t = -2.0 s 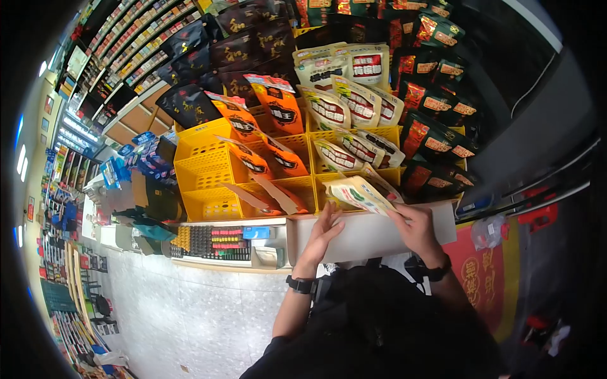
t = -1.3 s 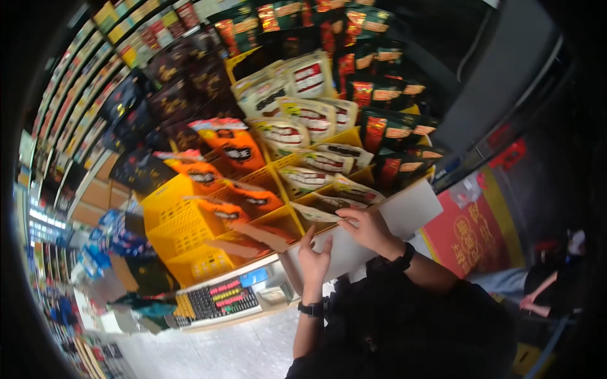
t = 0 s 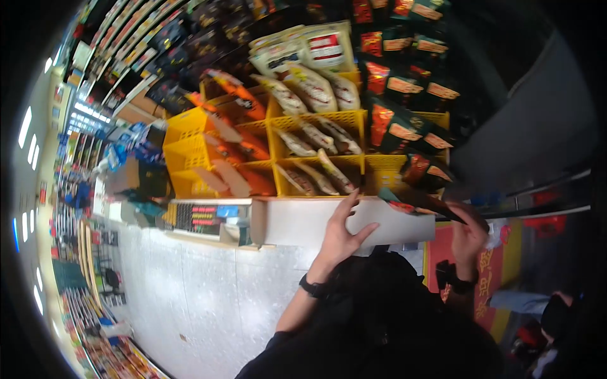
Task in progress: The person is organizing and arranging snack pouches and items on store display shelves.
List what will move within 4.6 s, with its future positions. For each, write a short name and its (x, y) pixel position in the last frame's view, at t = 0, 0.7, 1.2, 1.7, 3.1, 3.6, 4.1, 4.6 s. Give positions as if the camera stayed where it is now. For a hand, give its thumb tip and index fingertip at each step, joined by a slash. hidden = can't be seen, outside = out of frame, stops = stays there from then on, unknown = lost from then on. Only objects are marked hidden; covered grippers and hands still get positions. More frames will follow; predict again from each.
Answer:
dark green snack pouch: (417, 204) (256, 235) (264, 224) (254, 223) stops
dark green snack pouch: (427, 171) (427, 171) (427, 171) (424, 170) (268, 225) (273, 230) stops
dark green snack pouch: (394, 127) (394, 127) (394, 127) (394, 127) (394, 127) (394, 127) (386, 137) (391, 227)
left hand: (374, 221)/(359, 191) (263, 249)/(259, 240) (265, 239)/(262, 240) (345, 238)/(338, 243) (283, 234)/(273, 229) (299, 249)/(292, 257) (332, 233)/(326, 235) (348, 257)/(333, 219)
right hand: (454, 214)/(449, 203) (271, 213)/(260, 211) (304, 214)/(300, 209) (436, 169)/(440, 160) (269, 226)/(264, 223) (397, 129)/(406, 114) (406, 131)/(408, 127) (403, 214)/(403, 210)

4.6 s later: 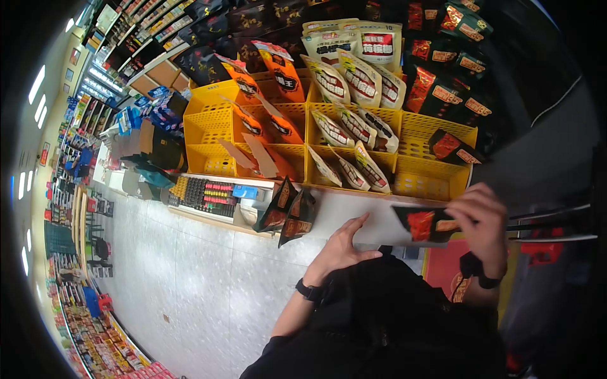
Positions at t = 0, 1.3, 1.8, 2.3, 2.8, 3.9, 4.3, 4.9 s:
dark green snack pouch: (427, 224) (322, 213) stops
dark green snack pouch: (455, 150) (454, 147) (449, 155) (436, 212) (338, 220) (346, 223) stops
dark green snack pouch: (434, 94) (434, 94) (434, 94) (434, 94) (434, 94) (434, 94) (434, 92) (444, 189)
left hand: (378, 251)/(367, 212) (331, 235)/(326, 243) (405, 217)/(397, 211) (416, 221)/(410, 200) (329, 241)/(329, 240) (378, 234)/(366, 229) (375, 230)/(365, 219) (405, 232)/(388, 204)
right hand: (451, 208)/(453, 204) (438, 152)/(436, 144) (472, 157)/(470, 149) (477, 207)/(473, 198) (355, 223)/(344, 220) (461, 104)/(476, 94) (458, 96)/(461, 92) (485, 188)/(482, 178)

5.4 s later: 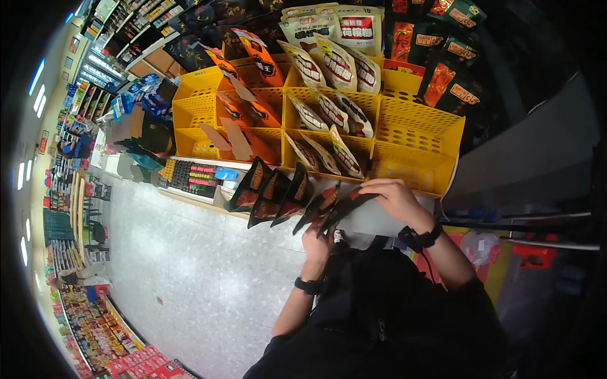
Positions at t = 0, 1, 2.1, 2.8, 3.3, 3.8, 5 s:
dark green snack pouch: (452, 90) (454, 89) (409, 215) (424, 207) (448, 84) (443, 83) (453, 88)
left hand: (337, 221)/(332, 214) (408, 197)/(400, 191) (401, 207)/(393, 207) (413, 221)/(395, 190) (442, 63)/(426, 69) (440, 52)/(429, 70) (342, 243)/(335, 250)
right hand: (377, 194)/(363, 187) (469, 92)/(492, 87) (427, 232)/(430, 222) (447, 221)/(451, 211) (467, 119)/(487, 99) (456, 107)/(473, 95) (381, 197)/(379, 178)

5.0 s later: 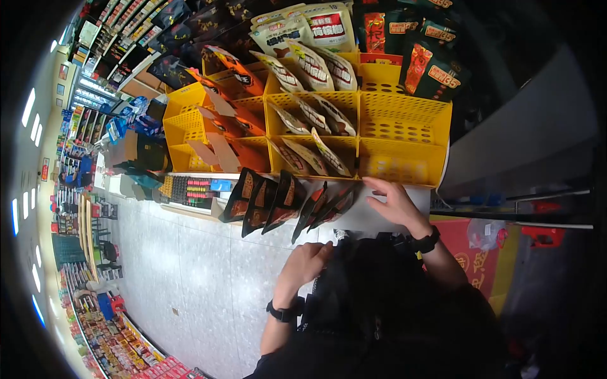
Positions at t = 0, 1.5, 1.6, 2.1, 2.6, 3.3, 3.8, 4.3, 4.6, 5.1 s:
dark green snack pouch: (310, 210) (310, 210) (310, 210) (310, 210) (310, 210) (310, 209) (345, 216) (436, 124) (443, 120) (442, 124)
dark green snack pouch: (337, 204) (397, 55) (394, 57) (388, 66) stops
left hand: (332, 245)/(327, 252) (367, 35)/(357, 35) (370, 37)/(360, 35) (372, 41)/(354, 29) (323, 137)/(316, 158) (303, 231)/(290, 232) (322, 235)/(319, 233) (399, 109)/(393, 98) (416, 79)/(413, 82) (414, 87)/(405, 96)
right hand: (368, 196)/(365, 176) (444, 67)/(447, 66) (436, 70)/(439, 69) (420, 81)/(424, 77) (397, 130)/(397, 123) (335, 199)/(328, 179) (368, 199)/(368, 181) (458, 149)/(464, 139) (450, 151)/(467, 140) (439, 151)/(463, 139)

